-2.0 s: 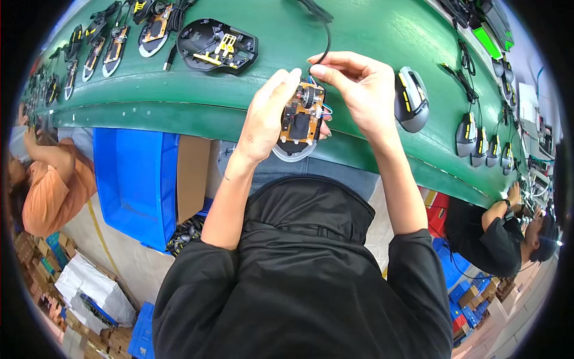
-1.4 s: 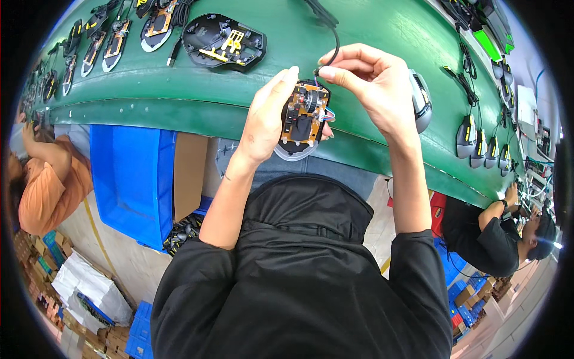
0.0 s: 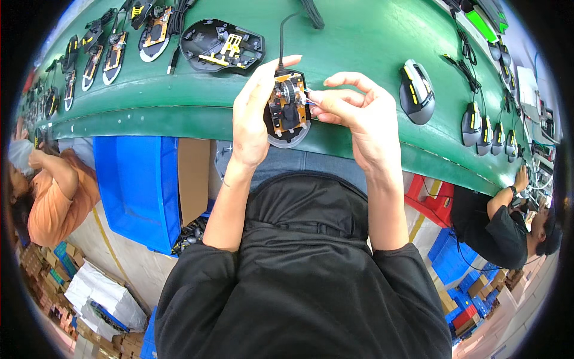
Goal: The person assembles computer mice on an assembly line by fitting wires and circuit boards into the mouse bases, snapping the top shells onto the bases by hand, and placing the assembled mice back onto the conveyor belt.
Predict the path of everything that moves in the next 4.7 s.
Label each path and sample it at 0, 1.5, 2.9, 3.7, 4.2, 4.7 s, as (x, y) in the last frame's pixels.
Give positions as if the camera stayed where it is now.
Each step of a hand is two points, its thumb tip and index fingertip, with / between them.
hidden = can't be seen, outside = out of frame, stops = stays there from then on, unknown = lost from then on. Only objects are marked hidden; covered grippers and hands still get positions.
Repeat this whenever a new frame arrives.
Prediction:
wired mouse base with circuit board: (288, 108) (282, 103) (298, 103) (310, 90) (291, 104) (295, 109)
black and grey mouse top shell: (416, 92) (314, 88) (299, 90) (308, 102) (295, 97) (298, 104)
left hand: (267, 73)/(292, 58) (272, 79)/(282, 55) (297, 70)/(304, 66) (315, 97)/(311, 70) (215, 73)/(252, 58) (282, 105)/(290, 73)
right hand: (323, 90)/(329, 83) (309, 108)/(328, 68) (294, 140)/(325, 82) (336, 99)/(341, 78) (304, 140)/(327, 98) (304, 143)/(329, 98)

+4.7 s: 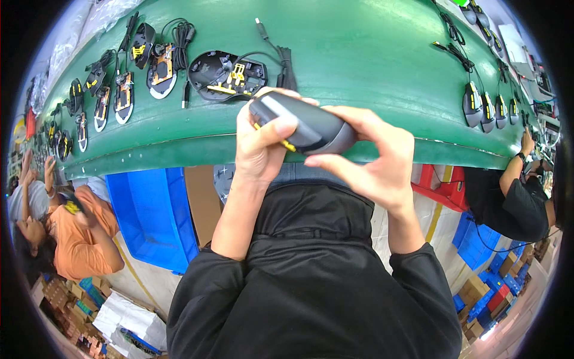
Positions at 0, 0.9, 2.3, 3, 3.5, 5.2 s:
wired mouse base with circuit board: (300, 126) (415, 76) stops
black and grey mouse top shell: (302, 121) (414, 73) stops
wired mouse base with circuit board: (161, 71) (161, 71) (253, 128) (233, 121) (233, 106) (201, 110)
black and grey mouse top shell: (228, 76) (228, 76) (228, 76) (228, 76) (228, 76) (225, 100)
left hand: (288, 124)/(290, 92) (164, 90)/(150, 91) (227, 108)/(260, 99) (216, 108)/(237, 79) (212, 95)/(243, 72) (190, 100)/(213, 70)
right hand: (315, 156)/(330, 109) (433, 77)/(454, 78) (266, 82)/(269, 83) (266, 95)/(281, 69) (251, 126)/(239, 111) (217, 125)/(240, 56)

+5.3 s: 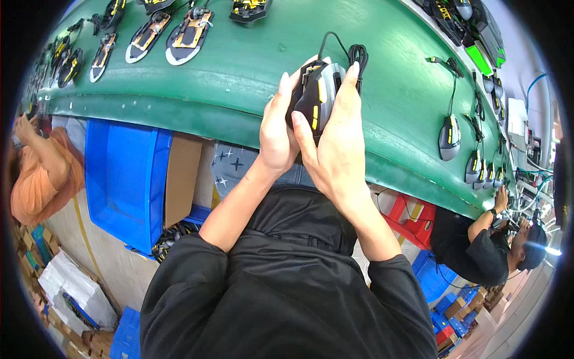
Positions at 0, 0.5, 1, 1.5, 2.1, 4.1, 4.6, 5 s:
wired mouse base with circuit board: (304, 99) (316, 115) (317, 105) (293, 98) (292, 112) (432, 114) stops
black and grey mouse top shell: (318, 99) (323, 108) (318, 116) (293, 107) (295, 108) (432, 112) stops
black and grey mouse top shell: (249, 8) (249, 8) (249, 8) (249, 8) (249, 8) (249, 8) (249, 8) outside
left hand: (281, 81)/(310, 63) (321, 108)/(316, 79) (322, 115)/(317, 90) (302, 106)/(294, 82) (297, 98)/(295, 78) unknown
right hand: (297, 117)/(353, 69) (338, 106)/(349, 75) (333, 113)/(341, 95) (303, 118)/(317, 92) (293, 140)/(309, 115) unknown

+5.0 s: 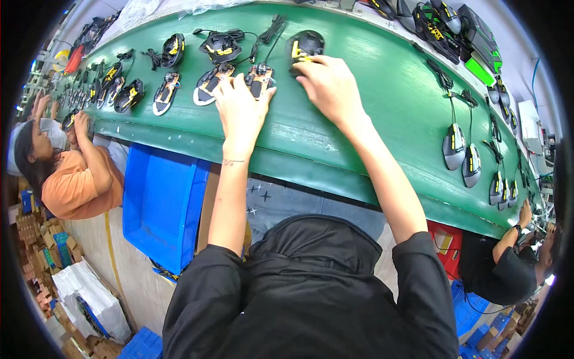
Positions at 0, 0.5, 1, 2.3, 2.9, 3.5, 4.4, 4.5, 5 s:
wired mouse base with circuit board: (258, 83) (313, 122) (318, 144) (297, 133) (303, 134) (294, 140) (304, 141) (301, 140) (299, 134)
black and grey mouse top shell: (306, 51) (405, 131) (407, 129) (407, 129) (332, 134) (305, 136) (305, 153) (301, 150) (302, 132)
left hand: (271, 90)/(238, 74) (320, 107)/(320, 99) (301, 122)/(327, 117) (276, 113)/(297, 102) (280, 110)/(307, 99) (277, 109)/(308, 98) (307, 149)/(303, 131) (305, 151)/(303, 132) (277, 116)/(293, 112)
right hand: (303, 79)/(301, 64) (418, 99)/(421, 100) (337, 120)/(338, 118) (293, 170)/(300, 159) (324, 148)/(341, 109) (293, 162)/(301, 121) (318, 153)/(322, 136) (315, 150)/(321, 136) (298, 158)/(318, 128)

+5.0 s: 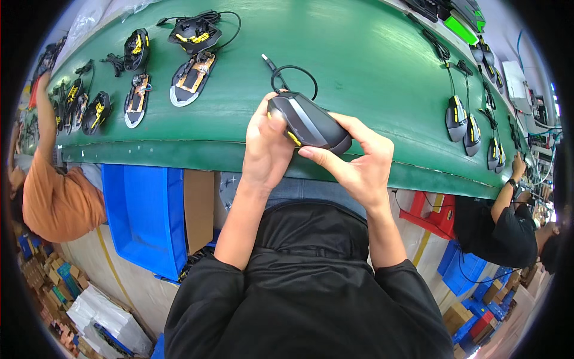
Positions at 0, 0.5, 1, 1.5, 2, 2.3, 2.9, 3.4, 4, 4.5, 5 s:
wired mouse base with circuit board: (308, 127) (436, 63) (439, 110) stops
black and grey mouse top shell: (309, 122) (437, 60) (439, 107) stops
wired mouse base with circuit board: (192, 79) (192, 79) (192, 79) (196, 75) (216, 83) (270, 122) (272, 138) (267, 140) (260, 142) (257, 141) (253, 142)
black and grey mouse top shell: (195, 35) (195, 35) (195, 35) (195, 35) (349, 64) (363, 106) (327, 113) stops
left hand: (278, 108)/(291, 98) (291, 113)/(313, 107) (308, 113)/(322, 116) (206, 83)/(173, 70) (228, 75)/(204, 73) (280, 110)/(284, 95) (254, 108)/(288, 110) (249, 114)/(282, 114) (237, 111)/(271, 109) (235, 114)/(265, 112) (227, 117)/(258, 112)
right hand: (307, 151)/(325, 114) (453, 66)/(449, 58) (441, 112)/(455, 111) (277, 58)/(260, 34) (384, 38)/(371, 36) (381, 68)/(385, 71) (296, 94)/(293, 84) (276, 100)/(276, 92) (274, 97)/(268, 78) (267, 97)/(268, 89) (264, 99)/(267, 88)

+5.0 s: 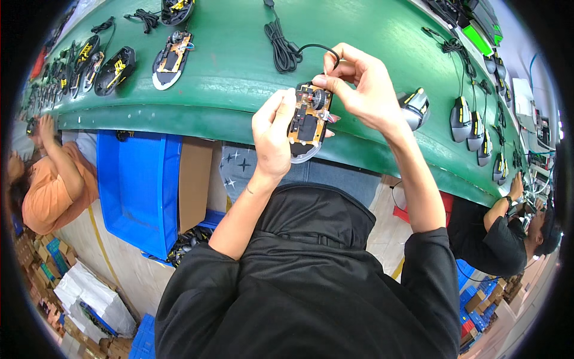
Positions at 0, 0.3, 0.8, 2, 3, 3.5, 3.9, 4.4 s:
wired mouse base with circuit board: (308, 122) (300, 113) (296, 106) (279, 100) (271, 104) (277, 109) (267, 127) (284, 101)
black and grey mouse top shell: (412, 110) (412, 110) (412, 110) (412, 110) (273, 96) (271, 99) (258, 121) (280, 95)
left hand: (285, 92)/(313, 93) (275, 85)/(305, 83) (271, 78)/(297, 64) (293, 88)/(288, 64) (249, 87)/(280, 65) (275, 93)/(278, 74) (282, 101)/(280, 94) (281, 63)/(283, 67)
right hand: (321, 81)/(326, 72) (332, 93)/(338, 67) (331, 93)/(333, 85) (309, 139)/(293, 122) (270, 122)/(286, 71) (303, 103)/(320, 73) (284, 77)/(284, 76) outside

